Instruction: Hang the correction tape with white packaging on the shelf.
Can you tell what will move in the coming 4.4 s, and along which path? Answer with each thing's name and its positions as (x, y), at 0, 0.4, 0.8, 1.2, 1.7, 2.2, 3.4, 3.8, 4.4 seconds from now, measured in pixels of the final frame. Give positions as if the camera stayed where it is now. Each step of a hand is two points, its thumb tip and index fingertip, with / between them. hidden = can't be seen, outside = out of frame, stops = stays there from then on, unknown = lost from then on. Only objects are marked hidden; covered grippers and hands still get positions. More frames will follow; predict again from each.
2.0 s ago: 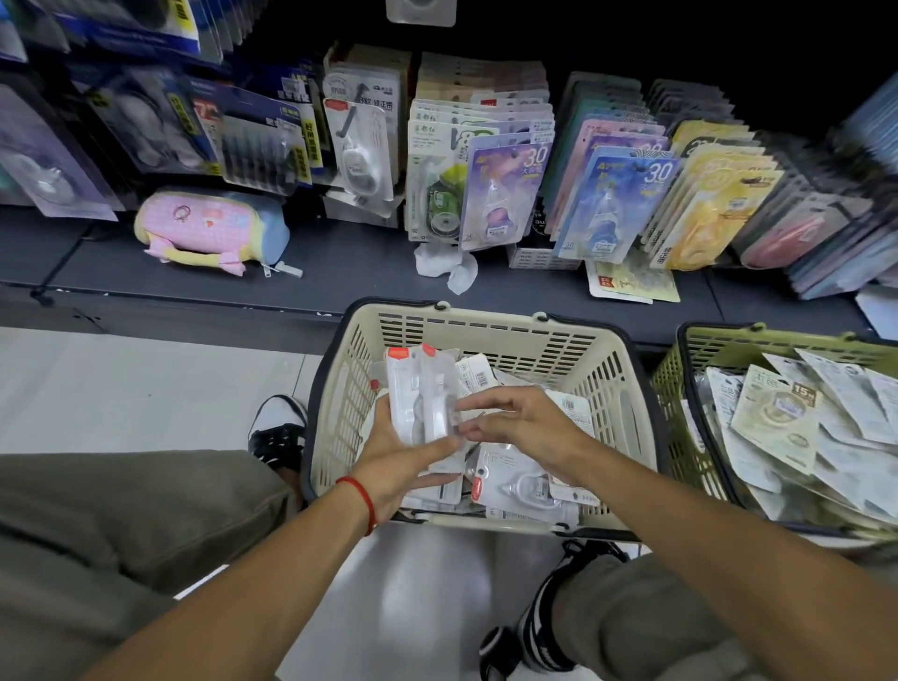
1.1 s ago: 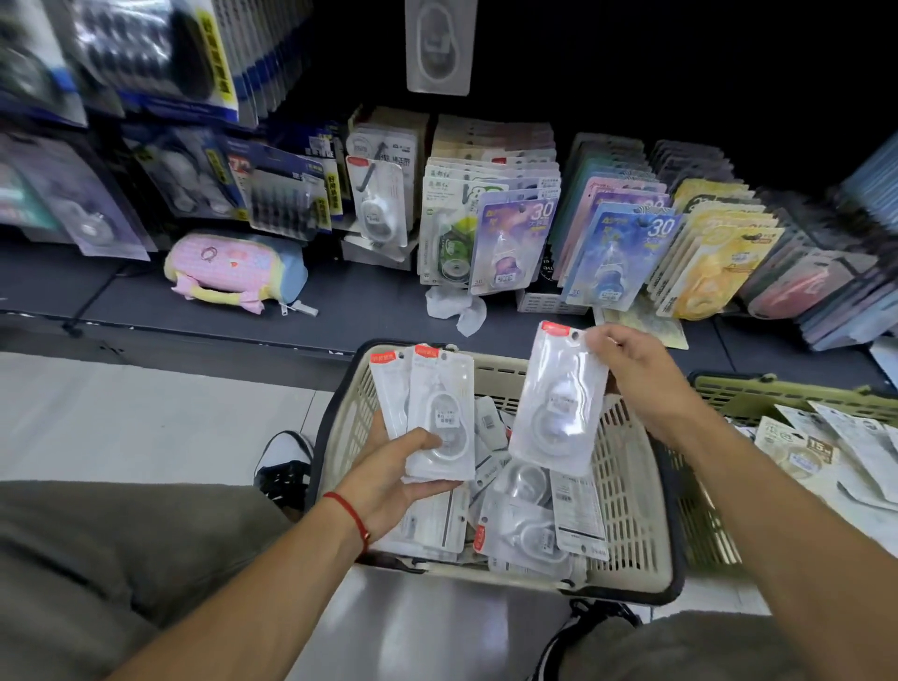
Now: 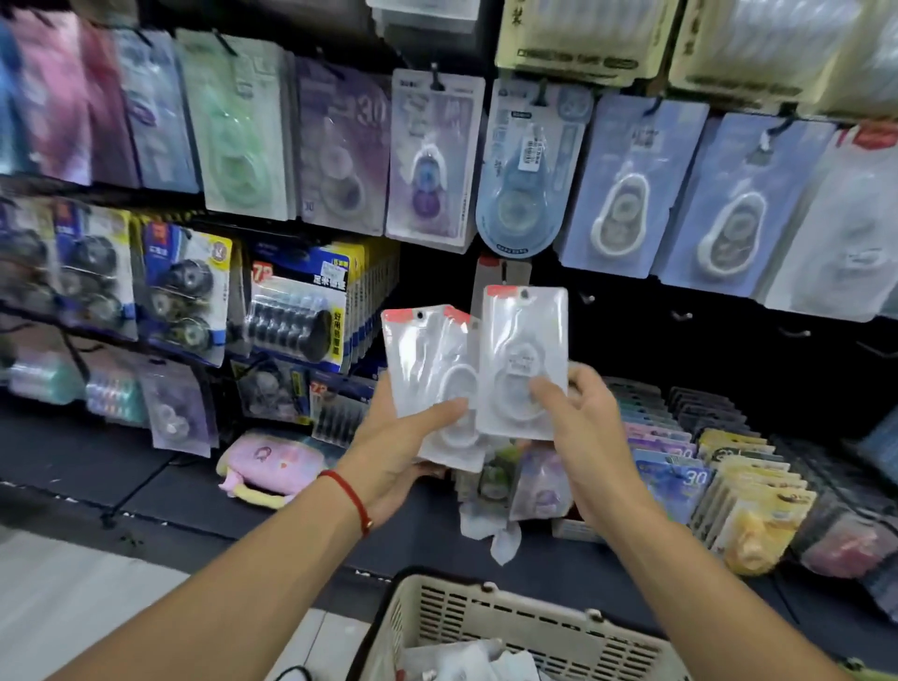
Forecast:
white correction tape pack: (522, 362) (507, 343) (499, 308) hidden hidden hidden hidden hidden hidden
white correction tape pack: (456, 390) (396, 362) (451, 384) (507, 353) (505, 343) (508, 310) hidden hidden hidden
white correction tape pack: (411, 358) (340, 336) (394, 351) (423, 361) (398, 353) (458, 379) (523, 314) hidden hidden
white correction tape pack: hidden hidden hidden hidden (353, 327) (415, 338) (475, 353) (497, 345) (497, 309)
left hand: (464, 409)/(437, 360) (409, 377)/(365, 338) (458, 404)/(414, 356) (445, 369)/(423, 351) (409, 355)/(381, 330) (465, 389)/(429, 357) (457, 385)/(446, 341) (467, 395)/(454, 344) (361, 395)/(349, 328)
right hand: (533, 379)/(534, 370) (522, 353)/(521, 350) (492, 396)/(483, 402) (511, 378)/(519, 370) (513, 359)/(523, 354) (478, 403)/(474, 403) (491, 367)/(488, 369) (516, 345)/(514, 360) (482, 369)/(483, 320)

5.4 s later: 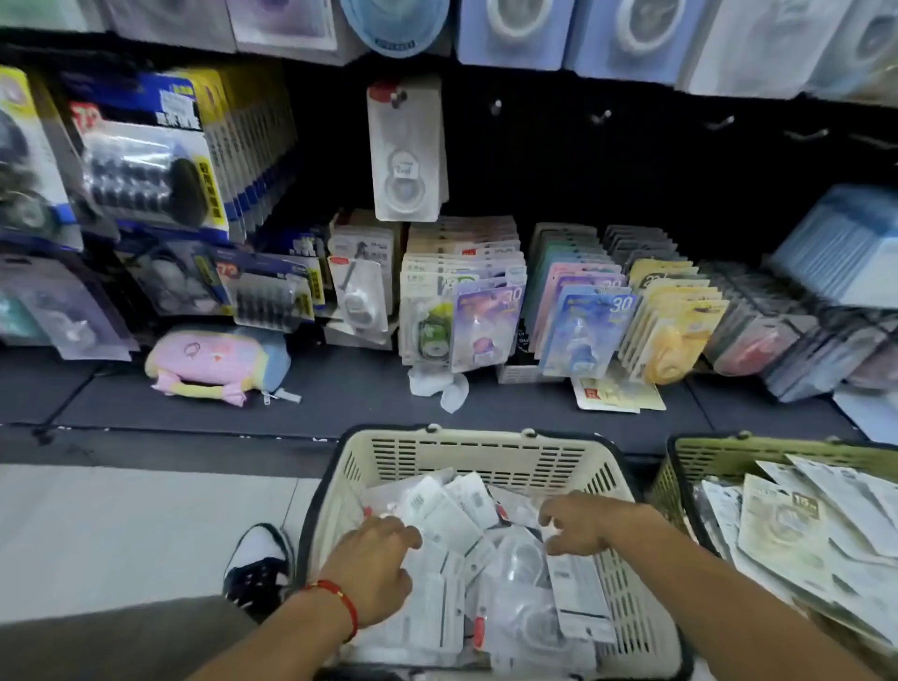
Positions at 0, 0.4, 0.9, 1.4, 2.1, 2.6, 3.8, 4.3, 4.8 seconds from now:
white correction tape pack: (578, 587) (568, 565) (538, 521) (409, 556) (405, 537) (382, 529) (368, 516) (367, 408) (265, 206)
white correction tape pack: (530, 629) (530, 629) (530, 629) (525, 638) (446, 545) (426, 539) (387, 524) (391, 421) (297, 217)
white correction tape pack: hidden hidden hidden hidden (543, 641) (545, 640) (434, 544) (419, 431) (351, 252)
white correction tape pack: hidden hidden hidden hidden hidden (512, 569) (524, 577) (462, 438) (422, 221)
left hand: (404, 557)/(422, 527) (420, 621)/(419, 584) (474, 554)/(456, 489) (411, 564)/(404, 532) (454, 568)/(434, 529) (436, 561)/(405, 516) (435, 563)/(403, 515) (439, 456)/(406, 413) (362, 260)/(316, 218)
right hand: (543, 538)/(540, 516) (536, 624)/(552, 535) (555, 487)/(555, 477) (538, 640)/(534, 591) (472, 530)/(482, 545) (550, 623)/(552, 608) (534, 610)/(534, 543) (454, 428)/(471, 424) (425, 228)/(446, 198)

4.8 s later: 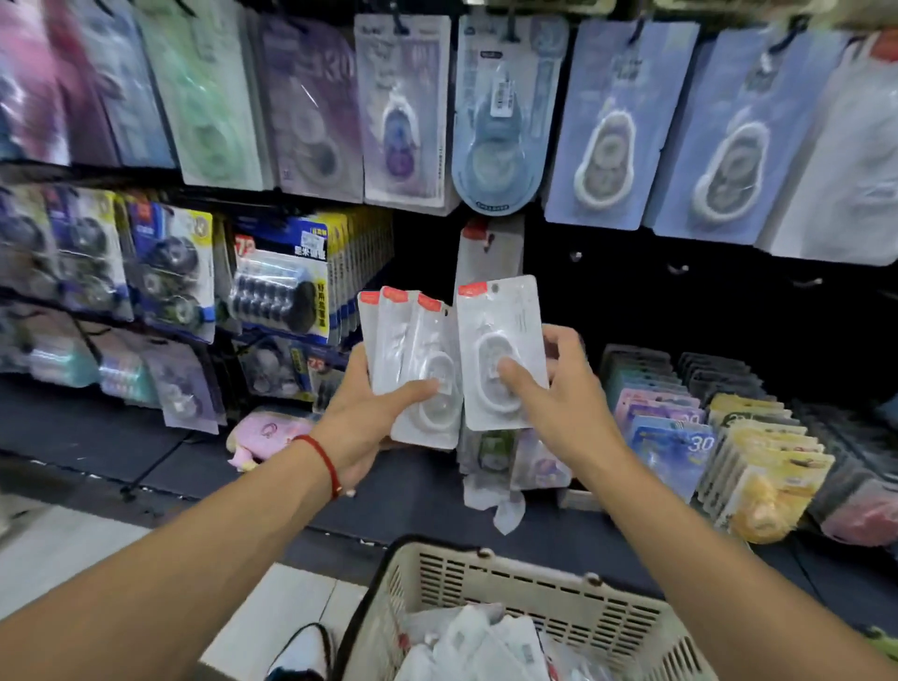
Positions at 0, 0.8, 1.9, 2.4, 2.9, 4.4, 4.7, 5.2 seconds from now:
white correction tape pack: (369, 334) (329, 307) (342, 304) (394, 331) (387, 326) (388, 328) (437, 323) (477, 299)
white correction tape pack: (391, 341) (358, 315) (391, 333) (468, 320) (484, 304) (478, 284) (493, 257) hidden
white correction tape pack: (431, 371) (409, 347) (481, 291) hidden hidden hidden hidden hidden
white correction tape pack: (501, 352) (483, 286) hidden hidden hidden hidden hidden hidden
left hand: (441, 382)/(405, 338) (413, 362)/(369, 316) (411, 358)/(376, 317) (419, 350)/(401, 327) (403, 350)/(388, 317) (418, 359)/(402, 329) (444, 355)/(421, 315) (470, 347)/(443, 318)
right hand: (503, 359)/(525, 333) (458, 340)/(470, 334) (484, 356)/(502, 339) (480, 336)/(490, 330) (493, 310)/(508, 308) (475, 345)/(465, 321) (455, 346)/(466, 327) (493, 302)/(484, 290)

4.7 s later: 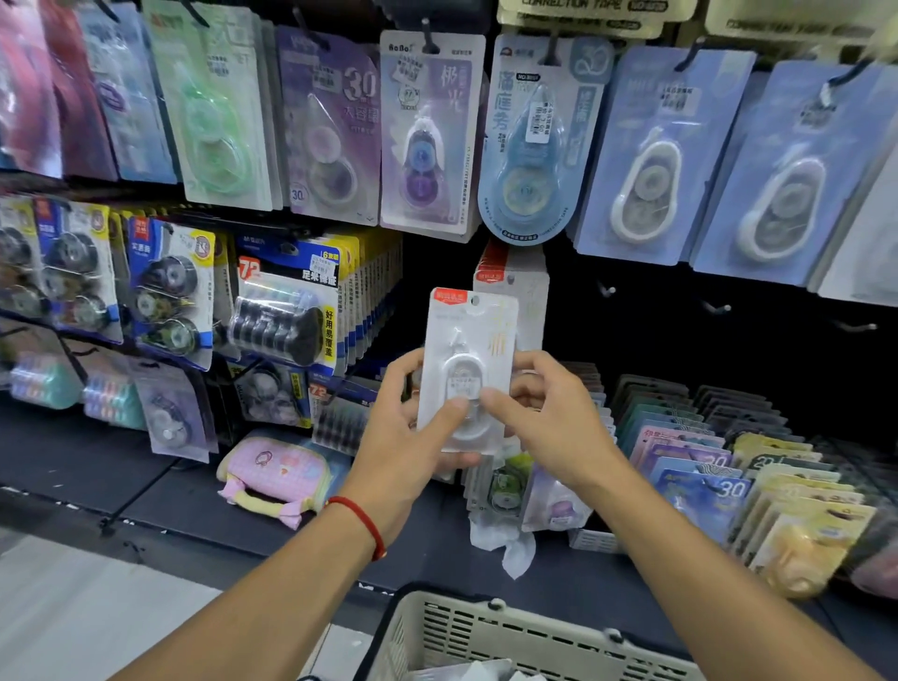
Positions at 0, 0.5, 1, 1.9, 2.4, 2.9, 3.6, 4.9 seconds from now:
white correction tape pack: (467, 371) (560, 341) (539, 333) (537, 497) stops
white correction tape pack: hidden hidden hidden outside outside outside outside (439, 660)
left hand: (466, 398)/(441, 353) (497, 391)/(464, 355) (481, 424)/(491, 349) outside outside outside outside outside
right hand: (478, 388)/(489, 367) (522, 341)/(513, 328) (528, 409)/(503, 342) outside outside outside outside outside

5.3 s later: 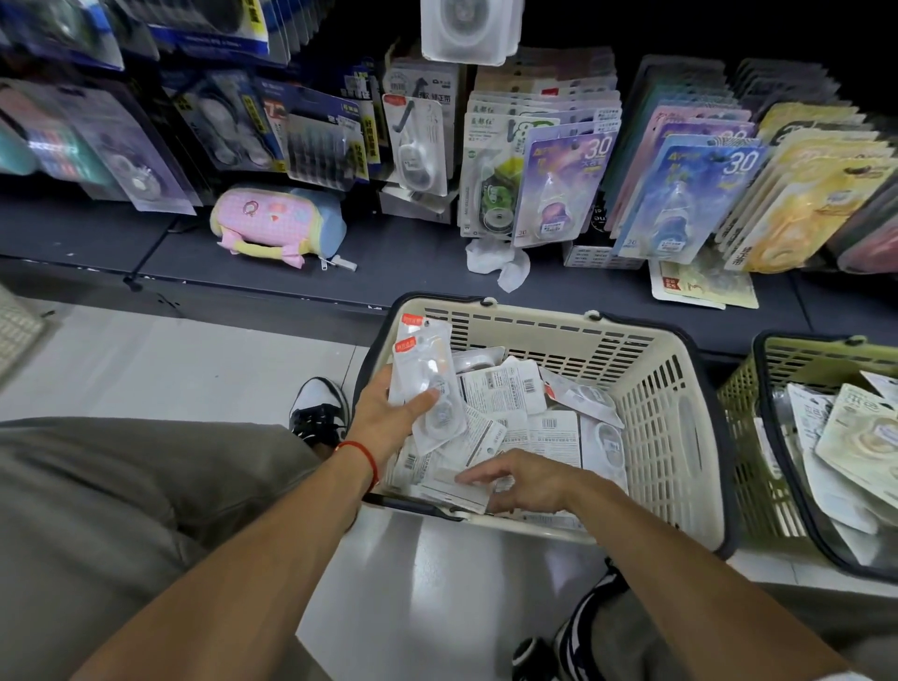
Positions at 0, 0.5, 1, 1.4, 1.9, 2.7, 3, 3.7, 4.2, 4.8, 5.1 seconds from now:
white correction tape pack: (428, 334) (428, 353) (371, 311) (426, 316) (411, 270) outside outside outside outside outside outside
white correction tape pack: (428, 390) (424, 399) (368, 350) (412, 357) (397, 309) outside outside outside outside outside outside
white correction tape pack: (456, 486) (474, 389) (418, 352) (449, 354) (447, 324) outside outside outside outside outside outside
white correction tape pack: hidden hidden (463, 481) (529, 391) (545, 292) (595, 4) outside outside outside hidden hidden
left hand: (439, 390)/(423, 362) (456, 398)/(444, 374) (433, 371)/(404, 338) (454, 399)/(423, 338) (458, 362)/(429, 305) (545, 56)/outside (481, 3)/outside (502, 29)/outside (472, 9)/outside outside (494, 2)/outside
right hand: (489, 507)/(460, 479) (495, 388)/(486, 394) (448, 500)/(444, 490) (546, 397)/(529, 360) (554, 302)/(548, 312) (589, 71)/(610, 16) outside (519, 53)/(525, 34) outside outside (518, 55)/(527, 47)

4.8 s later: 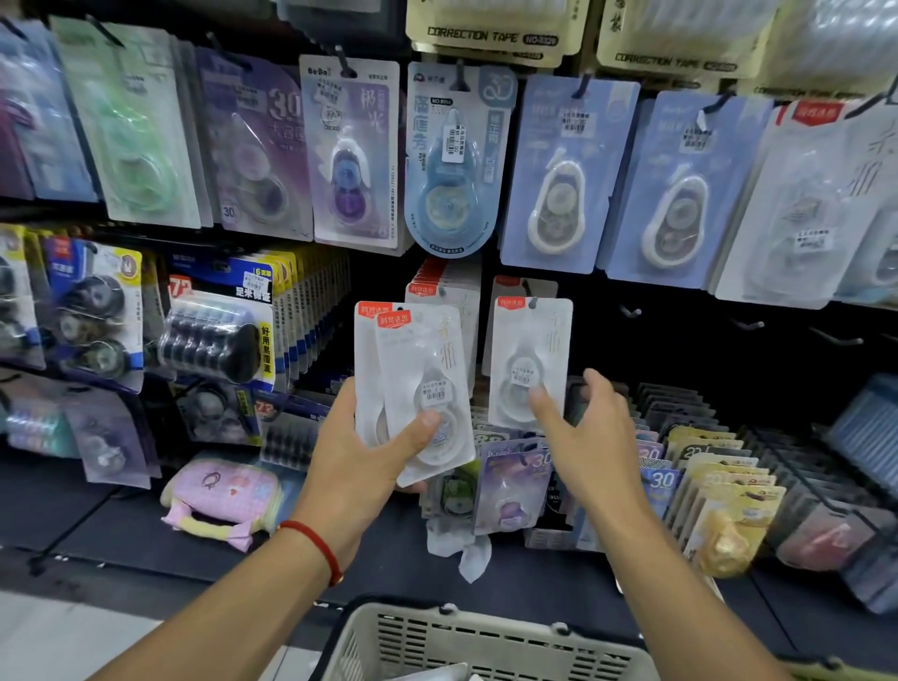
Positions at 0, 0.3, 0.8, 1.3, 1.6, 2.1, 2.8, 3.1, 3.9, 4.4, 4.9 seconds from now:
white correction tape pack: (369, 368) (388, 377) (409, 391) (461, 398) (525, 367) (528, 368) (521, 307) (511, 351) stops
white correction tape pack: (425, 393) (446, 405) (533, 369) (529, 331) hidden hidden hidden hidden hidden hidden hidden
white correction tape pack: (529, 364) (519, 322) hidden hidden hidden hidden hidden hidden hidden hidden hidden
left hand: (439, 411)/(406, 369) (453, 422)/(429, 376) (425, 429)/(414, 382) (464, 445)/(442, 393) (481, 461)/(468, 389) (483, 463)/(483, 390) (430, 447)/(445, 372) (405, 457)/(437, 393) outside outside outside
right hand: (539, 384)/(577, 364) (472, 439)/(479, 429) (552, 391)/(560, 396) (478, 436)/(480, 431) (540, 400)/(537, 394) (546, 387)/(544, 375) (514, 381)/(497, 333) (523, 425)/(510, 396) outside outside outside

